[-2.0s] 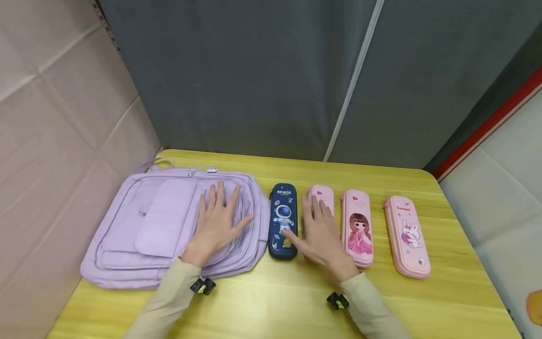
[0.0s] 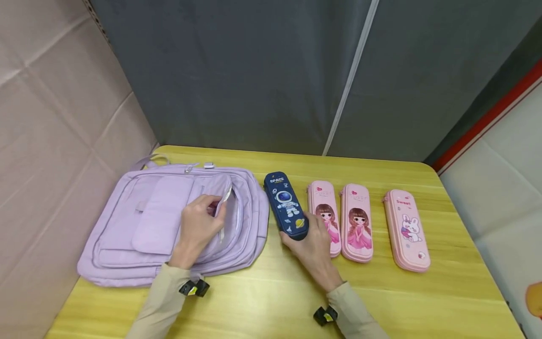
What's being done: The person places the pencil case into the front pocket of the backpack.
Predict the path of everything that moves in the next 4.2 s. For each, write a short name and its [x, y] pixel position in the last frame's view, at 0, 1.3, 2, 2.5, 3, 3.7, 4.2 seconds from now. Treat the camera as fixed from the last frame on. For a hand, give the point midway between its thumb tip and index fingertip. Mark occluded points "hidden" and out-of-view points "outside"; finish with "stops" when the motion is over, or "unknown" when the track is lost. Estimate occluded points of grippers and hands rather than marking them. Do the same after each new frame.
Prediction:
navy astronaut pencil case: [286, 205] [243, 213] [226, 223] [215, 222] [202, 224] [196, 225] [203, 225]
left hand: [221, 202] [187, 185] [182, 182] [174, 182] stops
right hand: [293, 224] [260, 230] [245, 231] [239, 224] [228, 225] [215, 223] [222, 219]

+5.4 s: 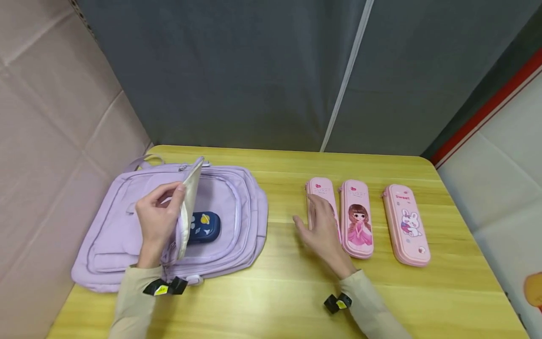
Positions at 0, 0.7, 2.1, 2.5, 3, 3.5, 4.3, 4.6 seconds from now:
pink princess pencil case: [323, 209] [323, 215] [304, 195] [285, 197] [258, 206] [241, 205] [221, 196] [212, 195]
right hand: [302, 207] [322, 224] [318, 215] [304, 216] [280, 221] [264, 215] [245, 197] [236, 194]

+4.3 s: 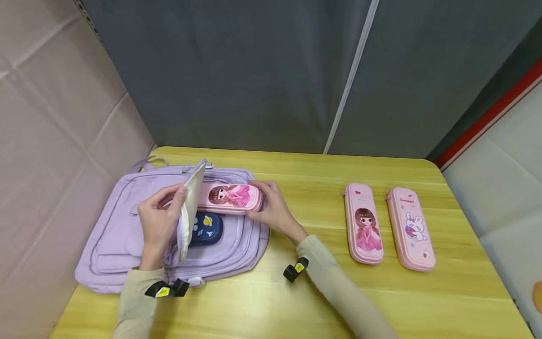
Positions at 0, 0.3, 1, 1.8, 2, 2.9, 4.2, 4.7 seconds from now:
pink princess pencil case: [224, 198] [215, 197] [208, 196] [216, 195] stops
pink princess pencil case: [363, 223] [363, 223] [363, 223] [363, 223] [363, 223] [363, 223] [360, 217] [356, 209]
right hand: [247, 199] [239, 196] [223, 198] [246, 198] [263, 199] [324, 210] [366, 240] [366, 232]

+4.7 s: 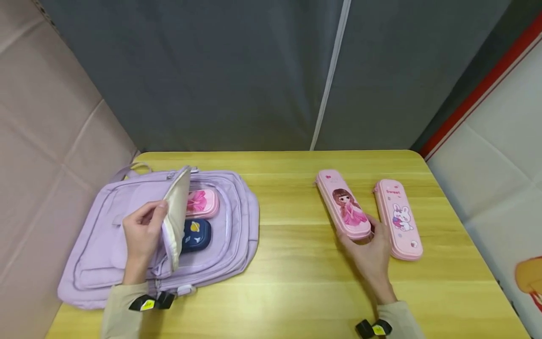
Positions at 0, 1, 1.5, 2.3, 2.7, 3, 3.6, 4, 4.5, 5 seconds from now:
pink princess pencil case: [344, 204] [307, 200] [275, 208] [228, 220] [223, 224] [214, 223] [198, 224] [193, 225] stops
left hand: [162, 203] [161, 204] [160, 201] [157, 199] [154, 197] [158, 194] [161, 192] stops
right hand: [355, 226] [327, 220] [303, 221] [259, 224] [255, 225] [248, 223] [226, 224] [216, 224] [213, 223] [203, 226]

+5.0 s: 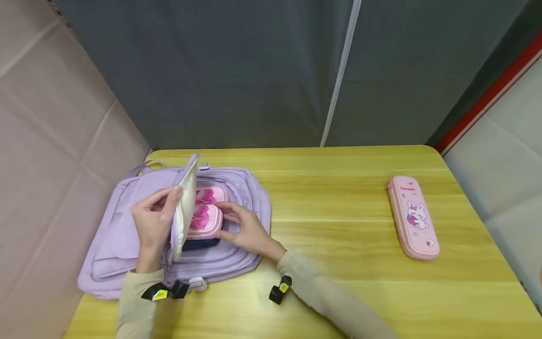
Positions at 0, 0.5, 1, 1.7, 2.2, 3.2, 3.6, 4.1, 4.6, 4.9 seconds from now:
pink bunny pencil case: [413, 218] [413, 218] [413, 218] [413, 218] [413, 218] [414, 212] [410, 203] [387, 189] [338, 185] [311, 184]
right hand: [213, 223] [230, 220] [276, 201] [346, 200] [392, 209] [421, 232] [419, 220] [398, 207] [356, 201] [330, 199]

